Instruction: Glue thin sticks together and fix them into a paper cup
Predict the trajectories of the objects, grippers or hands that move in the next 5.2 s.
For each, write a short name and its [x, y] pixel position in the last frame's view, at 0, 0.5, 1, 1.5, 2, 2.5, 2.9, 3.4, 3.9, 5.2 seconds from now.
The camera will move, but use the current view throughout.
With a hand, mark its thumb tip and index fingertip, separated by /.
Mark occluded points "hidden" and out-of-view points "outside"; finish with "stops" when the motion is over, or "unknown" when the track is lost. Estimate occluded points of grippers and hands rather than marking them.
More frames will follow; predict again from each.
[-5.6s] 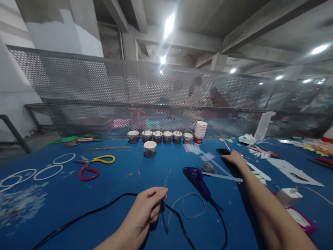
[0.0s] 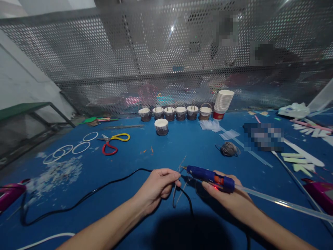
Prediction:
blue hot glue gun: [210, 178] [210, 179] [207, 180] [208, 180] [207, 184] [208, 181] [207, 184] [212, 174] hidden [216, 163]
right hand: [203, 181]/[212, 191] [204, 182]/[211, 191] [202, 183]/[210, 193] [202, 183]/[210, 193] [202, 187]/[207, 195] [203, 186]/[212, 194] [202, 188]/[209, 196] [205, 178]/[210, 185] unknown

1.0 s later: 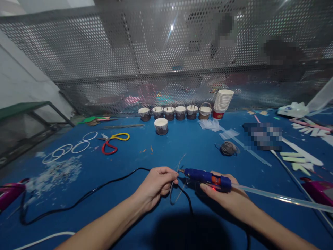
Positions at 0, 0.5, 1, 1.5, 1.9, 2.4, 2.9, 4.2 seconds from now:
blue hot glue gun: [207, 179] [207, 179] [206, 183] [208, 180] [207, 183] [212, 173] hidden [216, 162]
right hand: [202, 182]/[210, 192] [202, 182]/[209, 192] [201, 186]/[207, 194] [203, 185]/[211, 193] [202, 187]/[208, 195] [205, 177]/[210, 184] unknown

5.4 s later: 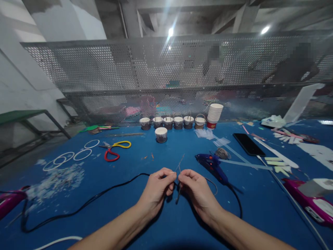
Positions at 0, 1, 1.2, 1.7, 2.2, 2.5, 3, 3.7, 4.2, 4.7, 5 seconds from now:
blue hot glue gun: [211, 164] [211, 164] [211, 164] [211, 164] [211, 164] [211, 164] [211, 164] [211, 164] [211, 164] [206, 160] [207, 158]
thin stick with gray twine: [180, 172] [177, 171] [177, 171] [177, 172] [176, 171] [176, 172] [177, 171] [173, 169] [164, 161] [165, 161] [168, 162]
left hand: [179, 174]/[175, 179] [176, 171]/[174, 175] [177, 173]/[173, 176] [178, 174]/[172, 176] [178, 173]/[175, 177] [178, 174]/[174, 177] [176, 170]/[176, 177] [175, 169]/[175, 174] [167, 162]/[164, 166] [167, 162]/[165, 165] [170, 164]/[168, 168]
right hand: [178, 175]/[181, 179] [177, 176]/[178, 177] [177, 176]/[178, 178] [176, 176]/[178, 179] [176, 177]/[177, 179] [175, 177]/[178, 179] [176, 178]/[178, 179] [175, 178]/[177, 182] [187, 189]/[187, 191] [205, 165]/[207, 168] [204, 165]/[203, 167]

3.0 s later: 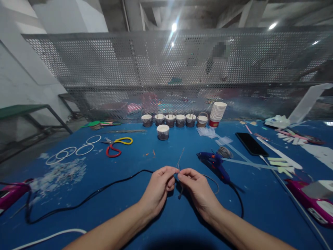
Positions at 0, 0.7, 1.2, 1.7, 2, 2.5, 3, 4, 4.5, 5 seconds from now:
blue hot glue gun: [213, 162] [213, 162] [213, 162] [208, 159] [209, 156] [208, 174] stops
thin stick with gray twine: [180, 168] [175, 166] [167, 158] [167, 158] [170, 159] [179, 167] stops
left hand: [178, 168]/[178, 174] [177, 166]/[177, 171] [170, 159]/[166, 163] [169, 159]/[167, 162] [172, 162]/[169, 165] [181, 168]/[177, 173] [182, 170]/[178, 175] stops
right hand: [178, 175]/[179, 176] [177, 175]/[179, 179] [189, 187]/[189, 188] [207, 163]/[209, 166] [207, 163]/[204, 165] [204, 180]/[205, 186] [204, 179]/[203, 187] [205, 179]/[206, 189] [205, 181]/[207, 188] unknown

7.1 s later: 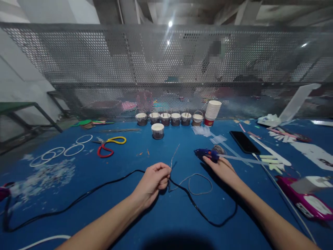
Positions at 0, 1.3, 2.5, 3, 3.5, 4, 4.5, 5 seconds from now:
right hand: [204, 156]/[203, 157] [169, 170]/[168, 173] [171, 172]/[173, 175] stops

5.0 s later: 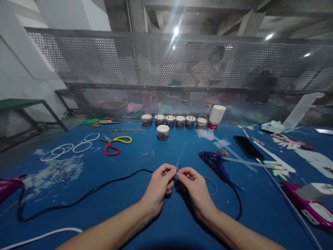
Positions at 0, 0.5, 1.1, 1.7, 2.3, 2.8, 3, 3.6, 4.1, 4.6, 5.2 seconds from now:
blue hot glue gun: [214, 161] [214, 161] [214, 161] [215, 159] [211, 167] [207, 171] [206, 172] [206, 173] stops
left hand: [178, 168]/[175, 172] [179, 168]/[177, 172] [179, 166]/[176, 168] [180, 168]/[177, 171] [177, 166]/[174, 170] [181, 170]/[177, 174] [181, 170]/[177, 174] [182, 172]/[178, 175] [181, 173]/[177, 175] [180, 176]/[177, 174] [181, 177]/[177, 175]
right hand: [176, 172]/[178, 175] [175, 176]/[177, 177] [190, 204]/[187, 197] [217, 165]/[218, 165] [206, 172]/[207, 181] [200, 175]/[199, 182] [200, 176]/[201, 185] [200, 178]/[202, 187] [200, 180]/[203, 188] stops

